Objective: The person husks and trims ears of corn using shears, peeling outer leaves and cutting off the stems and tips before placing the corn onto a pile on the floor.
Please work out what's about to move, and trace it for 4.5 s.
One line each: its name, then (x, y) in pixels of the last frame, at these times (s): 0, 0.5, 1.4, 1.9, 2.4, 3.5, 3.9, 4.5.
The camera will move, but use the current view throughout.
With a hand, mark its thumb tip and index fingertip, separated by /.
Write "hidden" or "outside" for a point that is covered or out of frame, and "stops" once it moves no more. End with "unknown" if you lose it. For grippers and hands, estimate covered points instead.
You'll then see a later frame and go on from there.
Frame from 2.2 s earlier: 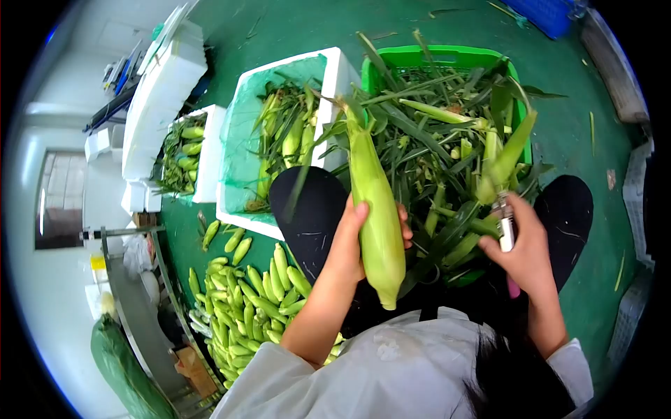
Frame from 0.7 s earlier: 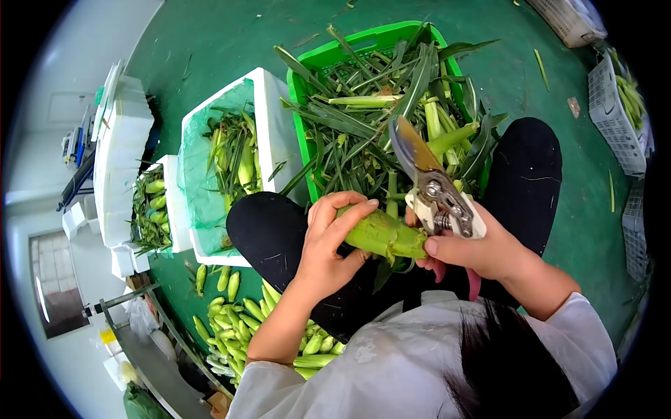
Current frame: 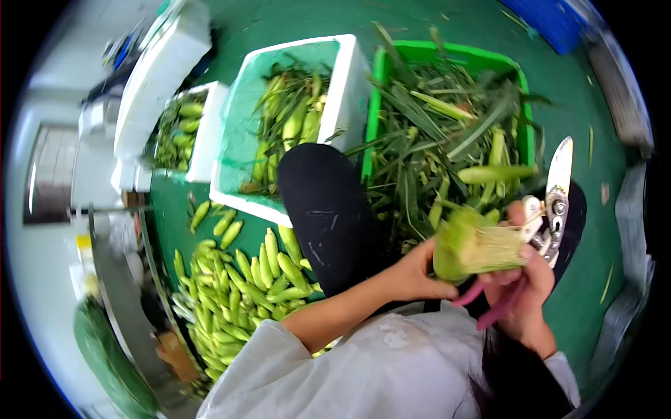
pink-handled pruning shears: (543, 230) (446, 236) (466, 233) (472, 234) (498, 231) (468, 232) (470, 234) (504, 159)
ear of corn: (461, 246) (211, 346) hidden hidden hidden hidden hidden hidden
ear of corn: hidden hidden (303, 132) (328, 176) (435, 209) (408, 177) (406, 180) (403, 229)
left hand: (457, 295)/(468, 230) (202, 343)/(212, 341) (309, 141)/(310, 145) (311, 179)/(342, 139) (442, 240)/(433, 194) (397, 172)/(397, 142) (356, 156)/(387, 149) (385, 201)/(417, 211)
right hand: (526, 248)/(508, 220) (448, 234)/(434, 237) (461, 250)/(448, 235) (447, 283)/(442, 216) (490, 258)/(490, 208) (460, 243)/(448, 224) (451, 258)/(453, 227) (519, 148)/(487, 153)

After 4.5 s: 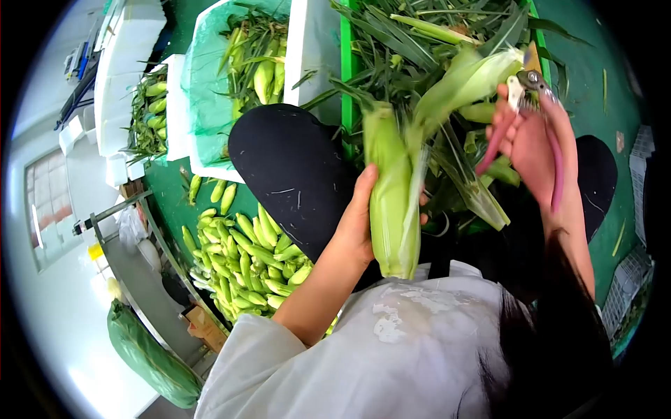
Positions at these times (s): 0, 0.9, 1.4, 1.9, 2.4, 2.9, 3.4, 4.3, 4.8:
pink-handled pruning shears: (526, 105) (519, 169) (478, 182) (508, 220) (445, 208) (457, 112) (452, 16) (513, 223) (514, 215)
ear of corn: (393, 194) (395, 202) (424, 225) (363, 229) (235, 282) hidden hidden hidden hidden
ear of corn: hidden hidden hidden hidden hidden hidden (242, 74) (425, 228) (420, 244)
left hand: (364, 163)/(411, 166) (357, 177)/(418, 168) (379, 205)/(455, 230) (361, 260)/(393, 211) (221, 285)/(226, 276) (244, 102)/(240, 102) (230, 69)/(252, 71) (426, 244)/(432, 188) (416, 216)/(446, 240)
right hand: (548, 93)/(502, 92) (502, 185)/(498, 156) (450, 227)/(440, 171) (471, 240)/(474, 206) (461, 210)/(453, 193) (456, 40)/(451, 28) (454, 28)/(443, 5) (495, 259)/(489, 190) (504, 246)/(498, 229)

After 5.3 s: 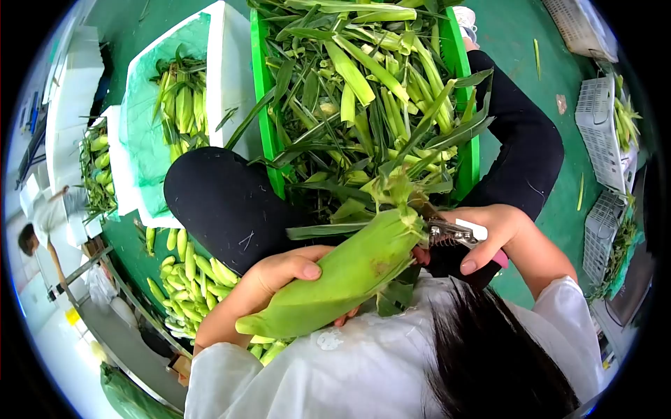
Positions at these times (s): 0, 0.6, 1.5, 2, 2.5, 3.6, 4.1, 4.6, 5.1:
pink-handled pruning shears: (453, 233) (448, 191) (447, 171) (441, 159) (464, 138) (451, 246) (347, 130) hidden hidden
ear of corn: (338, 278) (311, 160) (371, 217) (367, 205) (325, 188) (292, 203) (248, 283) (231, 340) hidden
left hand: (318, 268)/(366, 265) (329, 158)/(308, 132) (339, 204)/(403, 210) (340, 187)/(395, 194) (280, 164)/(339, 140) (224, 155)/(267, 120) (214, 291)/(249, 226) (222, 346)/(223, 337) (181, 128)/(184, 126)
right hand: (464, 276)/(418, 255) (446, 232)/(414, 191) (446, 218)/(403, 173) (425, 184)/(412, 166) (459, 137)/(437, 138) (483, 271)/(422, 284) (338, 134)/(334, 129) (366, 189)/(362, 195) (391, 203)/(386, 202)

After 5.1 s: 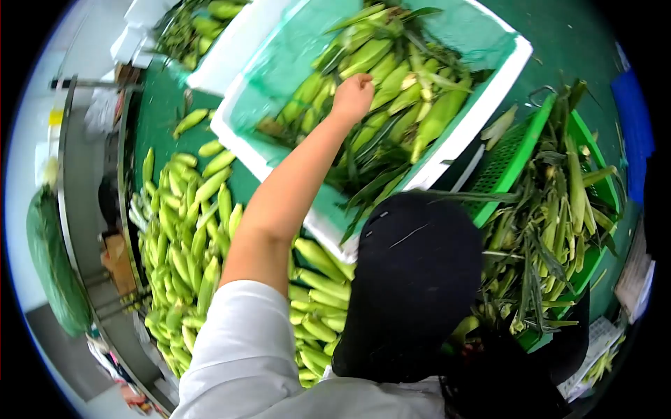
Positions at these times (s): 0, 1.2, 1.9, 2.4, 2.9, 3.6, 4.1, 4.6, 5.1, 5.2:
pink-handled pruning shears: hidden (533, 365) (523, 381) (531, 379) (519, 367) (571, 338) (510, 344) (560, 323) (596, 300) (590, 275)
ear of corn: hidden (513, 356) (488, 383) (522, 384) (539, 362) (472, 392) (206, 311) hidden hidden hidden
ear of corn: hidden hidden hidden hidden hidden hidden hidden (443, 103) (428, 94) (420, 104)
left hand: (371, 83)/(369, 82) (514, 379)/(506, 356) (482, 412)/(481, 374) (526, 405)/(510, 374) (538, 382)/(551, 330) (487, 384)/(491, 373) (180, 315)/(197, 303) (405, 105)/(398, 99) (429, 119)/(418, 115) (407, 107)/(406, 117)
right hand: (492, 351)/(482, 342) (511, 383)/(531, 346) (509, 399)/(508, 390) (521, 392)/(515, 381) (506, 380)/(525, 344) (581, 339)/(573, 327) (498, 354)/(499, 332) (491, 342)/(479, 332) (586, 300)/(600, 286) (583, 283)/(595, 270)

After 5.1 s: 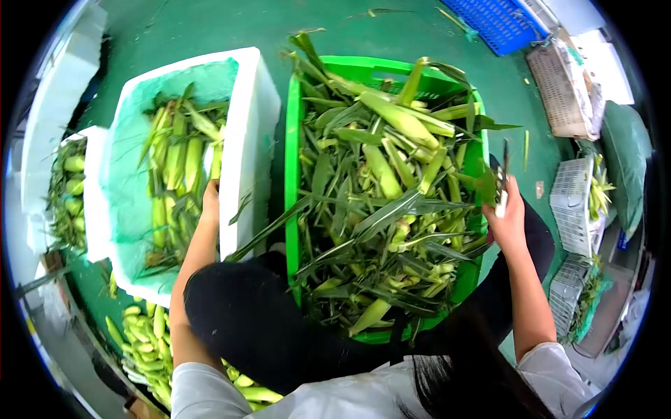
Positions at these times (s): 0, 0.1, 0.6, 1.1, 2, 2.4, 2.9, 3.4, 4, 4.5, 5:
pink-handled pruning shears: (501, 194) (471, 178) (459, 314) (501, 309) (520, 308) (506, 287) (498, 309) (445, 318) (478, 382) (526, 255) (416, 315)
ear of corn: (217, 162) (198, 189) (199, 403) (474, 284) (483, 309) (437, 321) (426, 309) (416, 310) (394, 358) (379, 358) outside
left hand: (231, 180)/(227, 180) (192, 199)/(204, 201) outside/(185, 335) (458, 321)/(452, 268) (451, 339)/(458, 307) (432, 335)/(417, 311) (421, 327)/(403, 295) (413, 314)/(396, 272) (319, 346)/(382, 308) (359, 353)/(385, 307) outside/(177, 409)
right hand: (487, 204)/(494, 177) (470, 191)/(474, 169) (445, 343)/(435, 307) (489, 342)/(486, 297) (515, 325)/(500, 328) (508, 300)/(482, 289) (487, 331)/(480, 321) (427, 336)/(444, 286) (491, 407)/(444, 397) (530, 262)/(504, 242) (415, 318)/(399, 309)

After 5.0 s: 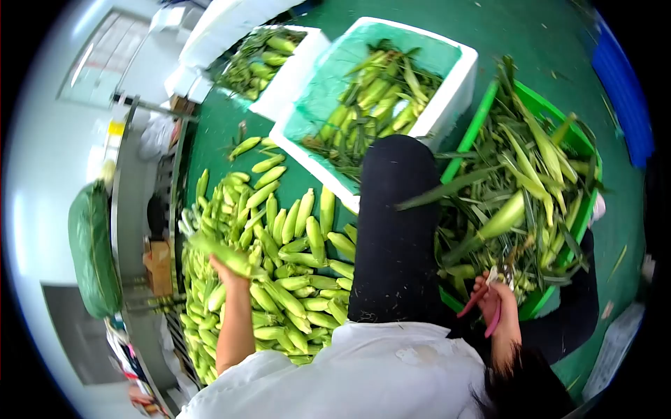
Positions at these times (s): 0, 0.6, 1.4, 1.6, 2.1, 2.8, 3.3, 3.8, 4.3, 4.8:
pink-handled pruning shears: (495, 285) hidden hidden (492, 287) (521, 298) (550, 305) (541, 303) (525, 281) (509, 325) (554, 259)
ear of corn: hidden hidden (419, 106) (424, 71) (536, 205) (525, 263) (523, 228) (533, 236) (493, 242) (453, 277)
left hand: (210, 255)/(223, 247) (314, 86)/(360, 89) (420, 116)/(418, 125) (419, 99)/(420, 106) (547, 209)/(540, 207) (524, 287)/(528, 247) (531, 226)/(524, 202) (514, 246)/(524, 204) (483, 167)/(513, 191) (477, 224)/(508, 270)
right hand: (495, 283)/(485, 274) (486, 280)/(478, 278) (482, 294)/(476, 287) (488, 292)/(481, 284) (501, 308)/(518, 284) (537, 322)/(534, 308) (528, 316)/(523, 301) (515, 296)/(510, 263) (497, 353)/(488, 328) (561, 258)/(545, 251)

